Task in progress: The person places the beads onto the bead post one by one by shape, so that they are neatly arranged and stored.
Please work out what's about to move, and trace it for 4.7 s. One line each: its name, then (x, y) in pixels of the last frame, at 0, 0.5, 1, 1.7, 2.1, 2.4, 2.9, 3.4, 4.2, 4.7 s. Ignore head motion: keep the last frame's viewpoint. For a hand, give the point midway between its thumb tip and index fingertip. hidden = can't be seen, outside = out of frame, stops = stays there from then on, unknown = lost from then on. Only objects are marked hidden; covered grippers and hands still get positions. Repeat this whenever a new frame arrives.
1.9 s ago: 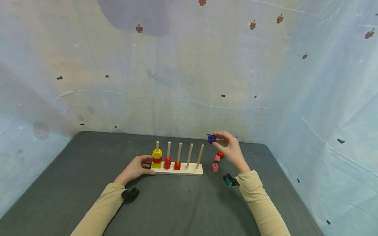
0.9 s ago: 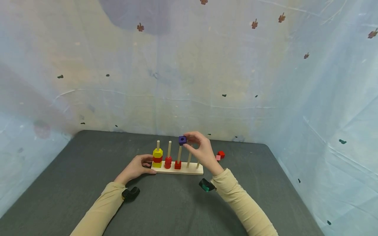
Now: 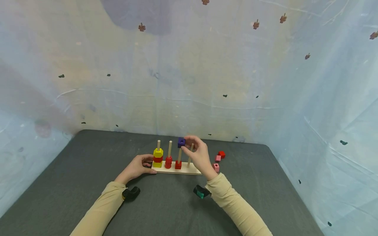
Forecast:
purple bead: (181, 143) (180, 151) (179, 160) stops
right hand: (180, 143) (180, 151) (178, 159) (179, 161) (185, 160) (191, 163) (214, 157) (222, 152) stops

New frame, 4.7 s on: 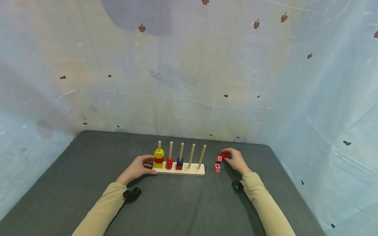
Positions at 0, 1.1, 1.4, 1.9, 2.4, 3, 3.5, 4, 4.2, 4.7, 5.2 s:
red bead: (224, 155) (215, 132) (208, 129) (193, 131) (183, 137) (181, 142) (181, 151) (180, 158) stops
right hand: (221, 155) (213, 131) (206, 129) (192, 131) (181, 138) (180, 143) (180, 151) (178, 157) (179, 158) (183, 158) (191, 163)

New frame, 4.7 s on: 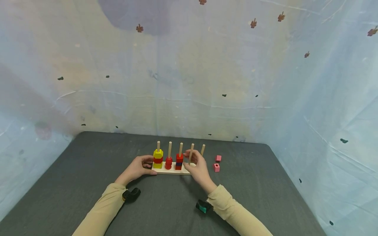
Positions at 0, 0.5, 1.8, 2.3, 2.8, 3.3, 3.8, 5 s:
pink bead: (217, 167) (217, 167) (217, 166) (216, 167) (214, 168) (214, 167) (217, 149) (193, 144)
right hand: (182, 158) (190, 163) (214, 165) (213, 167) (211, 169) (212, 167) (216, 150) (192, 145)

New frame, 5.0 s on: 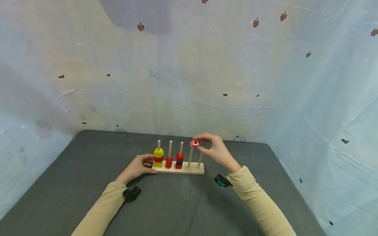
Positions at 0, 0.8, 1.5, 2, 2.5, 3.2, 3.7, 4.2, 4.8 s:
pink bead: (194, 144) (191, 149) (189, 162) (189, 166) stops
right hand: (193, 144) (190, 149) (188, 163) (187, 167) (196, 160) (215, 156) (216, 158) stops

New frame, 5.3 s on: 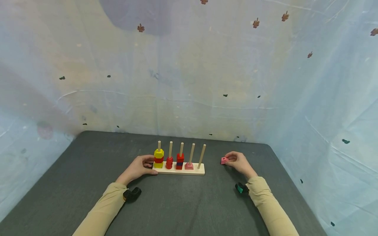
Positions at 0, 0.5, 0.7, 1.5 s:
pink bead: (224, 161) (223, 149) (221, 141) (198, 140)
right hand: (223, 161) (222, 149) (221, 142) (198, 141)

